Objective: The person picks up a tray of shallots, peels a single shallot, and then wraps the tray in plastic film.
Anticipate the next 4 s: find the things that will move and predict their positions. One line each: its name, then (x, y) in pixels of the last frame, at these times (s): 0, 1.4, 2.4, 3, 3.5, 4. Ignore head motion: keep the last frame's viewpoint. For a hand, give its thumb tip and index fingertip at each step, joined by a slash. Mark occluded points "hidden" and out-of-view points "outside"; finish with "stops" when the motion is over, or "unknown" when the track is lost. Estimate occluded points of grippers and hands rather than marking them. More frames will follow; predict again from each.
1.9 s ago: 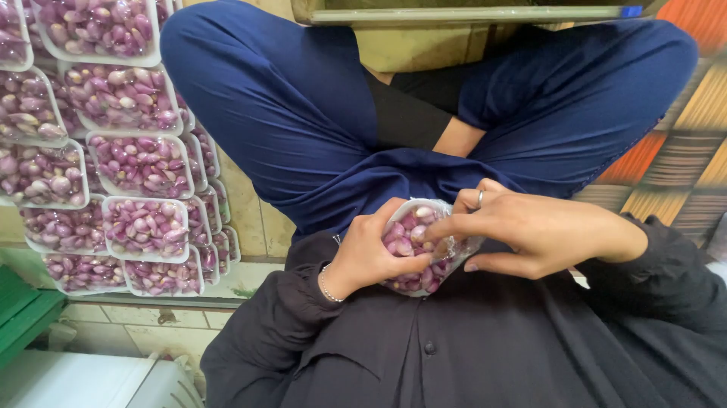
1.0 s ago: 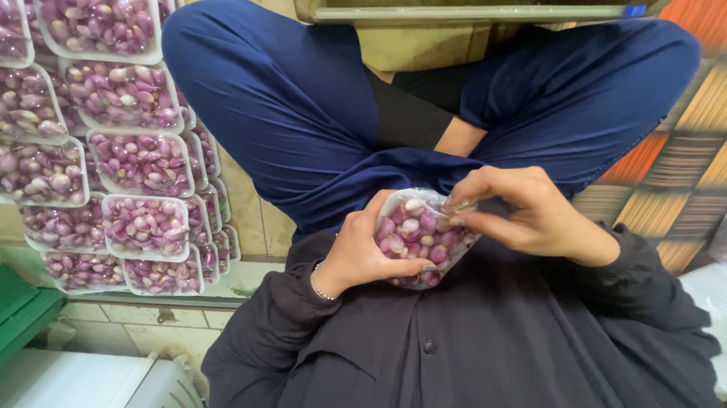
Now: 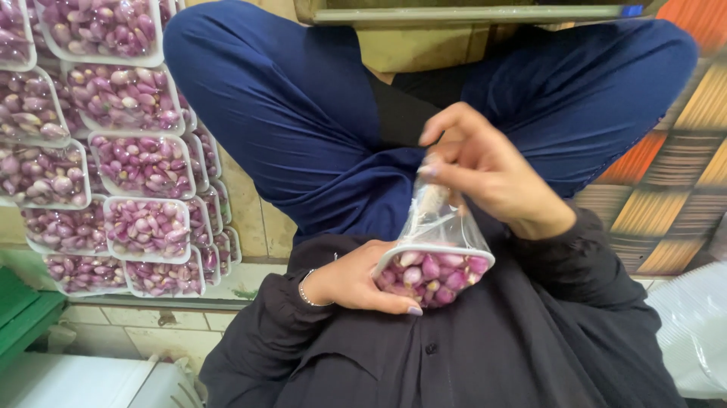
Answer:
plastic-wrapped white tray of shallots: (433, 273) (123, 168) (120, 154) (119, 162) (135, 167) (130, 167)
left hand: (422, 312)/(449, 250) (45, 190)/(76, 169) (67, 182)/(66, 176) (92, 191)/(67, 178) (103, 194)/(81, 187) (74, 70)/(43, 44)
right hand: (424, 170)/(423, 137) (315, 153)/(311, 164) (188, 140)/(176, 126) (181, 162)/(157, 137) (206, 164)/(180, 132) (255, 187)/(229, 158)

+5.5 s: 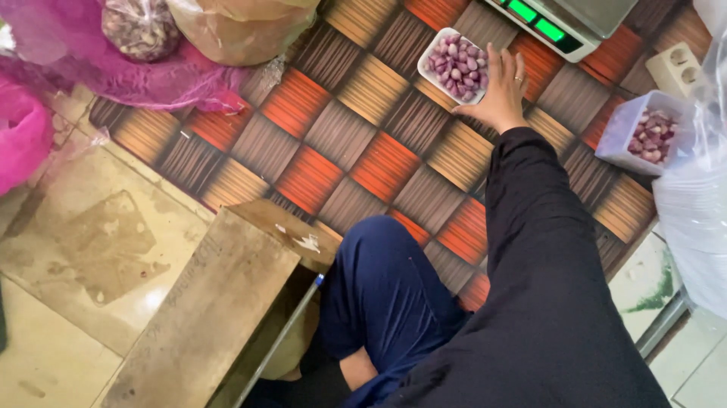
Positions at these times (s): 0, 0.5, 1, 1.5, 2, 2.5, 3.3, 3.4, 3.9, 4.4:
open white tray of shallots: (457, 66) (439, 56) (333, 105) (155, 363) (162, 368) (176, 355) stops
small purple shallot: hidden hidden hidden hidden hidden (117, 392) (117, 394) (116, 399) outside outside
right hand: (453, 110)/(491, 44) (445, 98)/(458, 24) (375, 142)/(330, 57) (242, 341)/(142, 324) (230, 362)/(148, 344) (186, 371)/(117, 318) (218, 296)/(221, 252) (216, 296)/(220, 252) outside/(211, 394) outside

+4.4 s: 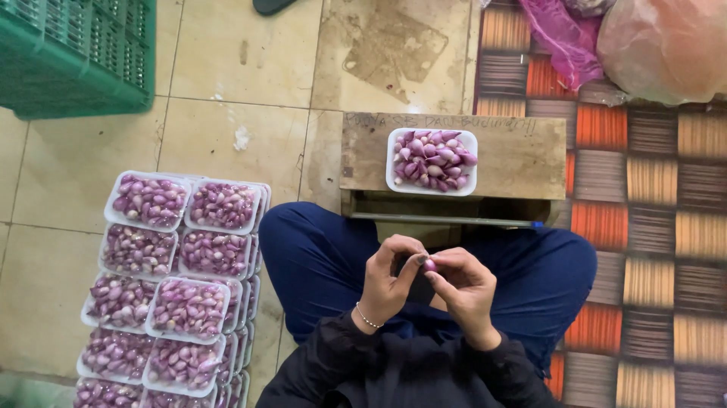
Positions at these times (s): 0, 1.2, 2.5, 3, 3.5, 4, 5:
small purple shallot: (429, 264) (422, 177) hidden hidden hidden hidden hidden
small purple shallot: hidden hidden (431, 286) (437, 295) (437, 301) (480, 271) (456, 291)
left hand: (421, 252)/(418, 252) (307, 217)/(302, 207) (422, 288)/(422, 283) (428, 290)/(424, 289) (426, 299)/(421, 299) (430, 297)/(413, 282) (451, 285)/(450, 281)
right hand: (425, 273)/(431, 260) (419, 184)/(424, 180) (427, 286)/(431, 282) (431, 296)/(437, 290) (428, 309)/(431, 298) (476, 278)/(475, 270) (439, 295)/(454, 283)

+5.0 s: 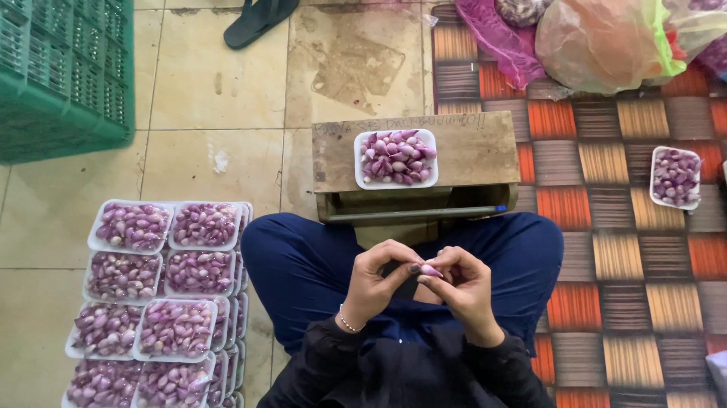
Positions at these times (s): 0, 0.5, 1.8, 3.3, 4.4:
left hand: (423, 264)/(422, 260) (402, 250)/(403, 261) (426, 261)/(425, 251) (416, 247)/(417, 240) (414, 241)/(409, 232)
right hand: (416, 278)/(428, 264) (425, 262)/(432, 250) (420, 268)/(424, 263) (427, 260)/(425, 252) (425, 265)/(433, 258)

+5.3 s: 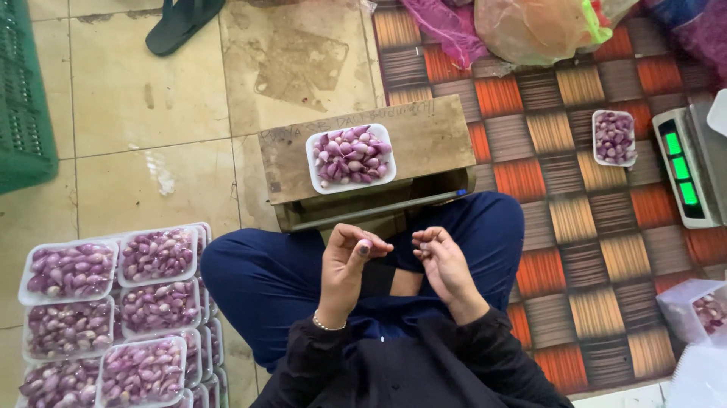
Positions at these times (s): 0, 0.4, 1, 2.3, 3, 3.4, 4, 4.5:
small purple shallot: (418, 249) (409, 244) (398, 261) (393, 259) (387, 127) (379, 129) hidden hidden
tiny pale purple shallot: hidden hidden hidden hidden (223, 184) (223, 180) (353, 204) (338, 221)
left hand: (363, 242)/(366, 240) (365, 265)/(382, 267) (407, 268)/(398, 243) (391, 263)/(384, 257) (229, 187)/(210, 156) (227, 180)/(206, 155) (342, 203)/(349, 197) (306, 223)/(279, 199)
right hand: (420, 247)/(424, 237) (409, 251)/(426, 238) (403, 267)/(404, 249) (400, 263)/(400, 256) (388, 127)/(390, 122) (382, 126)/(381, 125) (356, 214)/(354, 198) (343, 222)/(345, 215)

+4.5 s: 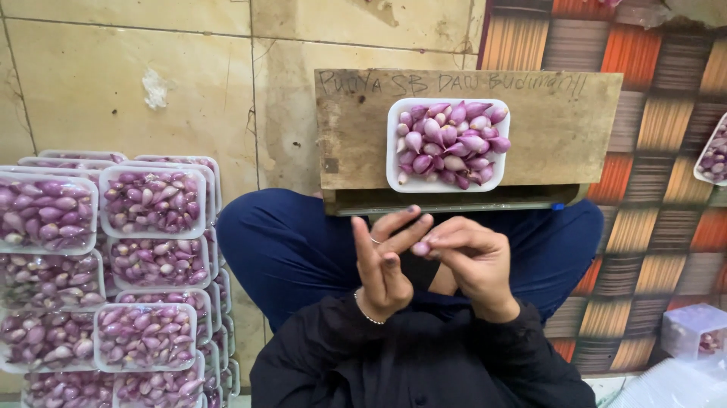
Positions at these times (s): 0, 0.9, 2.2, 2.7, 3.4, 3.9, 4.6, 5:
tiny pale purple shallot: (420, 247) (442, 181) hidden hidden hidden hidden hidden hidden
large round purple shallot: hidden hidden (430, 162) (450, 228) (490, 369) (540, 378) (542, 397) (497, 362)
left hand: (386, 255)/(351, 213) (286, 149)/(249, 124) (282, 150)/(264, 134) (395, 248)/(374, 230) (491, 393)/(469, 355) outside/(487, 376) (511, 395)/(542, 401) (457, 356)/(449, 330)
right hand: (426, 250)/(432, 244) (451, 171)/(447, 187) (417, 169)/(430, 153) (453, 250)/(451, 206) (498, 383)/(473, 331) (523, 400)/(553, 374) outside/(553, 393) (486, 386)/(504, 354)

